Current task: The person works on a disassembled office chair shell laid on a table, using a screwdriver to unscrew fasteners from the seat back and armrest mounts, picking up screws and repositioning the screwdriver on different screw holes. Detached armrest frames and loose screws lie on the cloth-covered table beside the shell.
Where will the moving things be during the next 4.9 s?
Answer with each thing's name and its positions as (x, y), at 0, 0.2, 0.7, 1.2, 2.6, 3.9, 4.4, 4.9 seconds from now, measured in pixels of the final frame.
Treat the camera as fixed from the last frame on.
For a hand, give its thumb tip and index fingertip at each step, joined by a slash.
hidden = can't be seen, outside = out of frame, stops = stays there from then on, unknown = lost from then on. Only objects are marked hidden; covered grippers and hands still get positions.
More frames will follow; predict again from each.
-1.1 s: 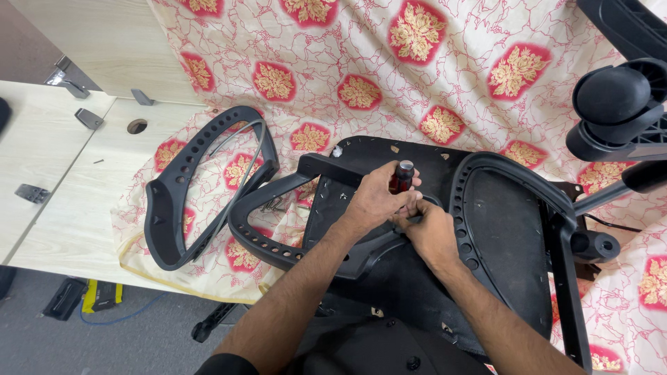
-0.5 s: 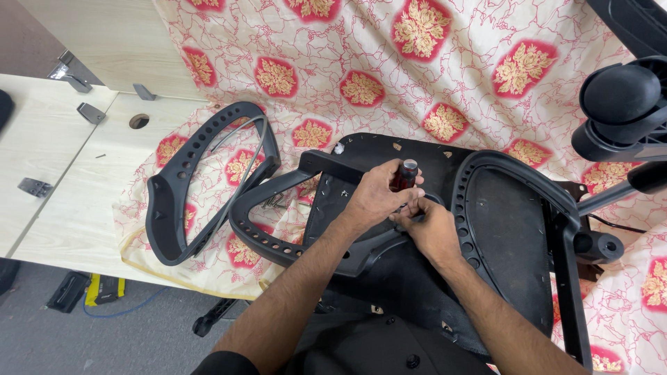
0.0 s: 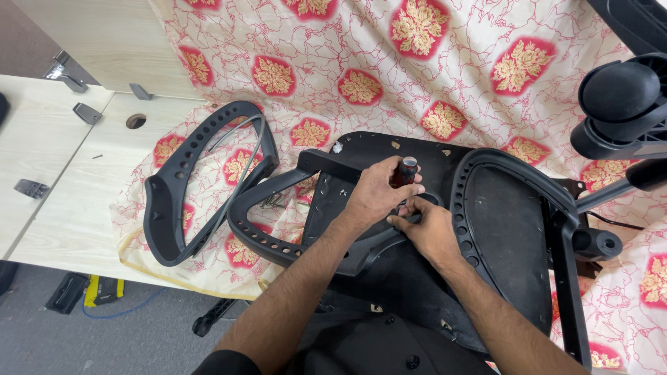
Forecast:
red and black screwdriver: (403, 181) (405, 180) (410, 180) (424, 184) (413, 185) (406, 186) stops
left hand: (420, 186)/(415, 170) (423, 190)/(415, 171) (422, 187)/(414, 166) (395, 192)/(395, 185) (390, 227)/(386, 231) stops
right hand: (394, 222)/(404, 219) (397, 216)/(400, 214) (396, 214)/(405, 221) (405, 208)/(405, 203) (395, 210)/(397, 206) (389, 209)/(397, 213) (393, 208)/(394, 202) (395, 207)/(398, 200)

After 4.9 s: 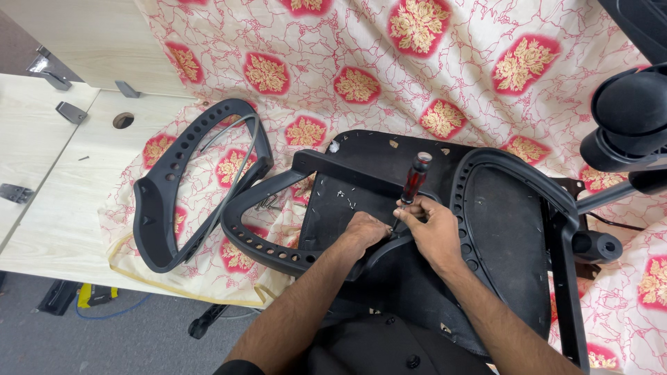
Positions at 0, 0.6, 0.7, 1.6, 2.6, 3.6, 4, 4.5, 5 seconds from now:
red and black screwdriver: (411, 187) (416, 193) (417, 192) (420, 193) (420, 191) (425, 189) (427, 191) (407, 214) (419, 214)
small dark screw: hidden hidden hidden (390, 233) (390, 231) (390, 224) (375, 219) (357, 212) (339, 206)
left hand: (390, 231)/(390, 231) (390, 231)/(389, 231) (390, 231)/(389, 231) (390, 232)/(389, 233) (387, 229)/(390, 227) (389, 230)/(392, 227) (392, 231)/(392, 228) (362, 209)/(356, 207) (344, 203)/(344, 203)
right hand: (398, 213)/(401, 205) (399, 215)/(402, 209) (400, 216)/(403, 209) (401, 217)/(405, 200) (400, 211)/(406, 194) (414, 207)/(417, 183) (415, 210)/(418, 185) (386, 219)/(392, 212) (395, 212)/(395, 208)

